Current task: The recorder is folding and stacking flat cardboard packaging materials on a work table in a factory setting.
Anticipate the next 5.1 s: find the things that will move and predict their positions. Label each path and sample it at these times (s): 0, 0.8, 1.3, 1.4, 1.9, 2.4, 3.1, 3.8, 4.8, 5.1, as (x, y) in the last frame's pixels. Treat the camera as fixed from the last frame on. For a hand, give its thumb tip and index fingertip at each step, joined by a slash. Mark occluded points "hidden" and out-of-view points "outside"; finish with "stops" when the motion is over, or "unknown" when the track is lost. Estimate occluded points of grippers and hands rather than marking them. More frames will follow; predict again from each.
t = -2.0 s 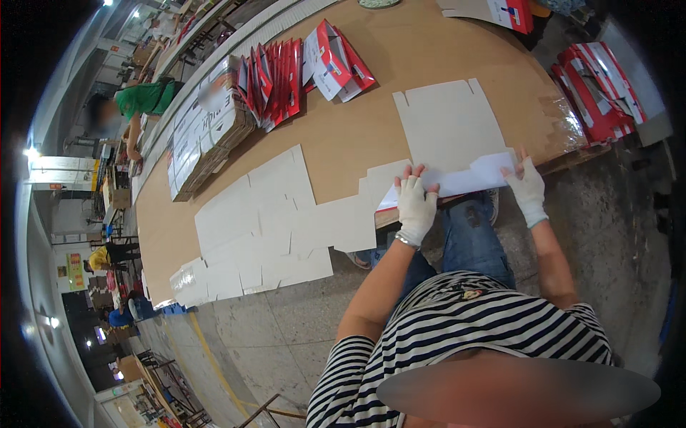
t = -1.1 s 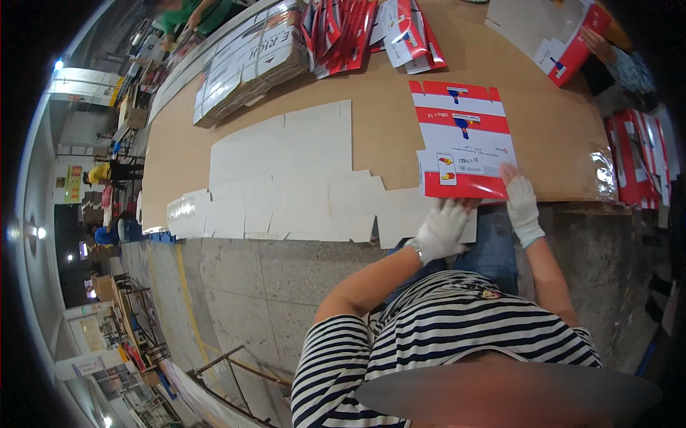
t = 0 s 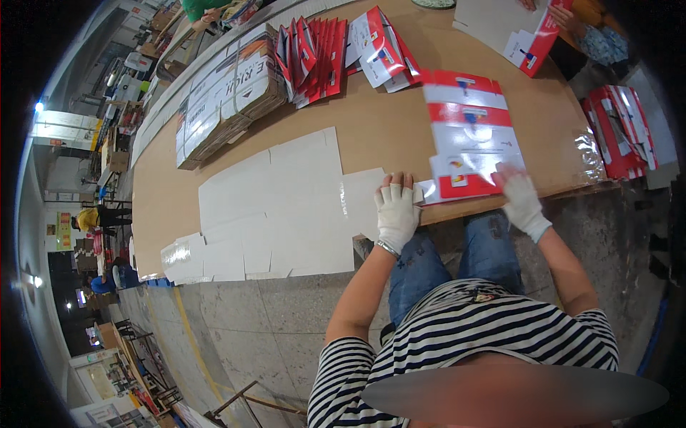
red and white carton blank: (472, 141) (470, 150) (478, 146) (475, 145) (474, 149) (470, 152) (470, 64) (402, 57) stops
red and white carton blank: (273, 205) (273, 205) (273, 205) (273, 205) (273, 205) (273, 205) (273, 205) (441, 169) (507, 152) (508, 145)
left hand: (417, 201)/(409, 176) (380, 191)/(351, 186) (432, 213)/(429, 179) (432, 209)/(425, 177) (432, 210)/(425, 182) (428, 171)/(399, 146) (372, 268)/(343, 241) (430, 265)/(429, 244) (462, 212)/(466, 197) (471, 200)/(466, 172)
right hand: (506, 199)/(495, 173) (469, 220)/(459, 196) (474, 206)/(458, 192) (472, 206)/(456, 194) (469, 211)/(454, 200) (482, 226)/(474, 205) (516, 83)/(507, 71) (444, 242)/(439, 238) (527, 189)/(541, 155) (541, 194)/(570, 184)

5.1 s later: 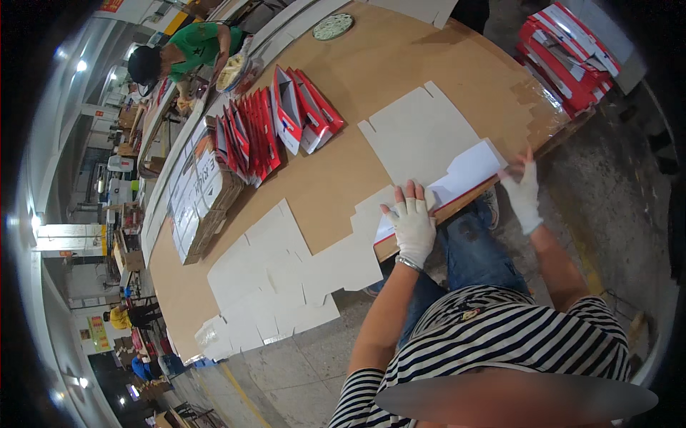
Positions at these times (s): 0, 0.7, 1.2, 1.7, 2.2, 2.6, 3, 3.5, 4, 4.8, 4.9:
red and white carton blank: (418, 158) (397, 165) (401, 173) (409, 173) (417, 168) (413, 164) (410, 165) (410, 162) (409, 162) (409, 109) (400, 104)
left hand: (432, 211)/(416, 188) (458, 245)/(435, 207) (372, 274)/(372, 261) (394, 246)/(360, 223) (344, 268)/(294, 272) (334, 237)/(327, 234) (368, 239)/(361, 213) (391, 238)/(375, 212) (392, 235)/(373, 212) (378, 273)/(342, 255) (367, 283)/(331, 266)
right hand: (500, 173)/(528, 146) (456, 198)/(440, 179) (467, 186)/(452, 170) (444, 229)/(420, 219) unknown

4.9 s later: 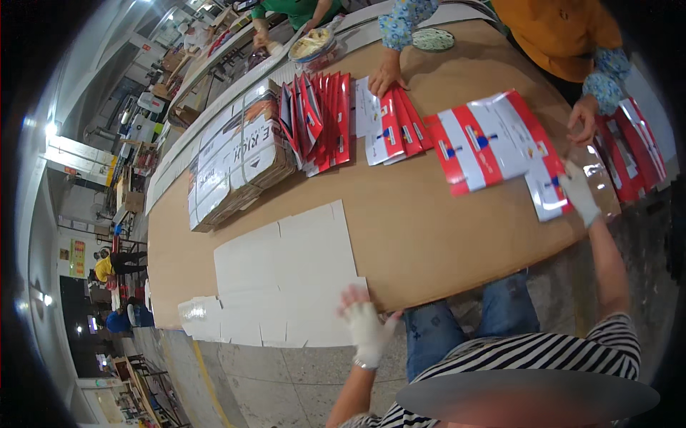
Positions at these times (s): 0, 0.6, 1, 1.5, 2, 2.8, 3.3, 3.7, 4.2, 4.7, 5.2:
red and white carton blank: (495, 148) (442, 113) (442, 113) (442, 113) (442, 113) (442, 113) hidden hidden hidden hidden hidden
red and white carton blank: (284, 278) (298, 276) (457, 245) (491, 224) (487, 209) (519, 199) (557, 217) (547, 183) (487, 195) (479, 213) (478, 213)
left hand: (402, 314)/(371, 289) (368, 334)/(367, 322) (431, 327)/(422, 289) (426, 268)/(418, 252) (470, 261)/(466, 251) (495, 290)/(494, 252) (497, 288)/(518, 260) (503, 288)/(520, 259) (453, 319)/(452, 277) (415, 296)/(416, 290) (440, 282)/(421, 253)
right hand: (558, 178)/(553, 164) (456, 194)/(451, 161) (512, 280)/(504, 280) (552, 266)/(548, 249) (539, 241)/(550, 216) (544, 248)/(543, 244) (537, 273)/(542, 258) (530, 252)/(535, 235) (526, 249)/(520, 227) (531, 239)/(521, 220) (494, 279)/(479, 256)

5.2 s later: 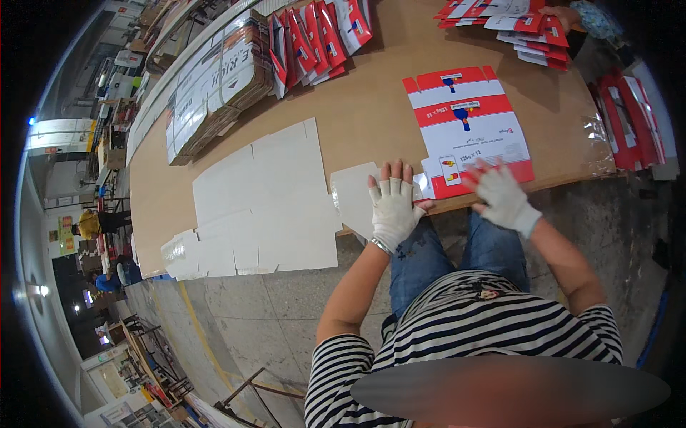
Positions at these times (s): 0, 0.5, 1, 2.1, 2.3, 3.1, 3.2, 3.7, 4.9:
red and white carton blank: (467, 134) (484, 136) (480, 136) (484, 132) (483, 131) (494, 144) (483, 139) (432, 59) (353, 41)
red and white carton blank: (260, 198) (260, 198) (260, 198) (260, 198) (260, 198) (260, 198) (260, 198) (260, 198) (480, 155)
left hand: (426, 201)/(407, 168) (376, 216)/(341, 191) (389, 182)/(369, 169) (433, 201)/(425, 169) (433, 200)/(424, 168) (460, 204)/(444, 173) (474, 230)/(458, 190) (345, 258)/(317, 236) (408, 212)/(410, 195)
right hand: (482, 205)/(468, 178) (471, 213)/(459, 187) (470, 211)/(456, 188) (472, 199)/(457, 187) (472, 200)/(457, 189) (498, 229)/(497, 216) (504, 211)/(502, 202) (492, 65)/(484, 53) (552, 203)/(544, 195)

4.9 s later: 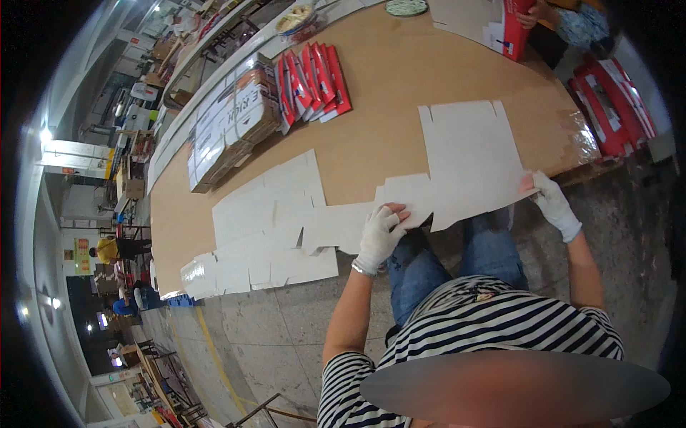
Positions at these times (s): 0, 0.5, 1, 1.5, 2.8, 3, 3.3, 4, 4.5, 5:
red and white carton blank: (463, 169) (463, 161) (478, 156) (472, 127) (453, 147) stops
left hand: (401, 229)/(401, 213) (440, 218)/(441, 201) (471, 215)/(464, 179) (480, 229)/(470, 189) (405, 246)/(389, 210) (371, 239)/(344, 212) (373, 210)/(345, 208) (421, 217)/(409, 186) (423, 217)/(412, 188) (418, 181)/(398, 156)
right hand: (534, 200)/(524, 193) (518, 197)/(529, 167) (502, 212)/(506, 201) (498, 190)/(495, 170) (456, 220)/(441, 198) unknown

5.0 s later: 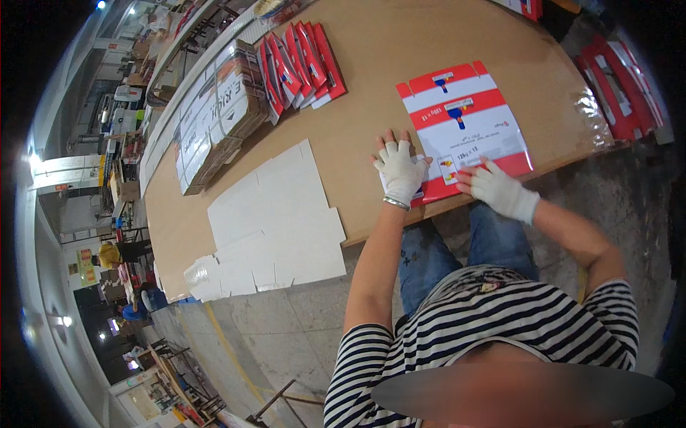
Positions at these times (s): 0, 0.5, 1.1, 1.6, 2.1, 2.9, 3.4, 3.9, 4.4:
red and white carton blank: (464, 128) (463, 110) (334, 41) (345, 49) stops
red and white carton blank: (270, 219) (270, 219) (269, 206) (430, 162) (477, 157) (518, 142) (438, 136) (460, 113) (453, 140)
left hand: (427, 165)/(404, 139) (410, 239)/(378, 211) (334, 274)/(328, 259) (389, 238)/(382, 212) (436, 212)/(437, 196) (499, 217)/(490, 173) (436, 240)/(427, 211) (402, 213)/(394, 204) (379, 237)/(353, 206)
right hand: (479, 197)/(464, 187) (533, 145)/(527, 134) (347, 74)/(345, 60) (503, 187)/(495, 185) (537, 192)/(541, 173) (510, 187)/(510, 181) (507, 158)/(493, 143) (518, 166)/(503, 142) (470, 207)/(451, 189)

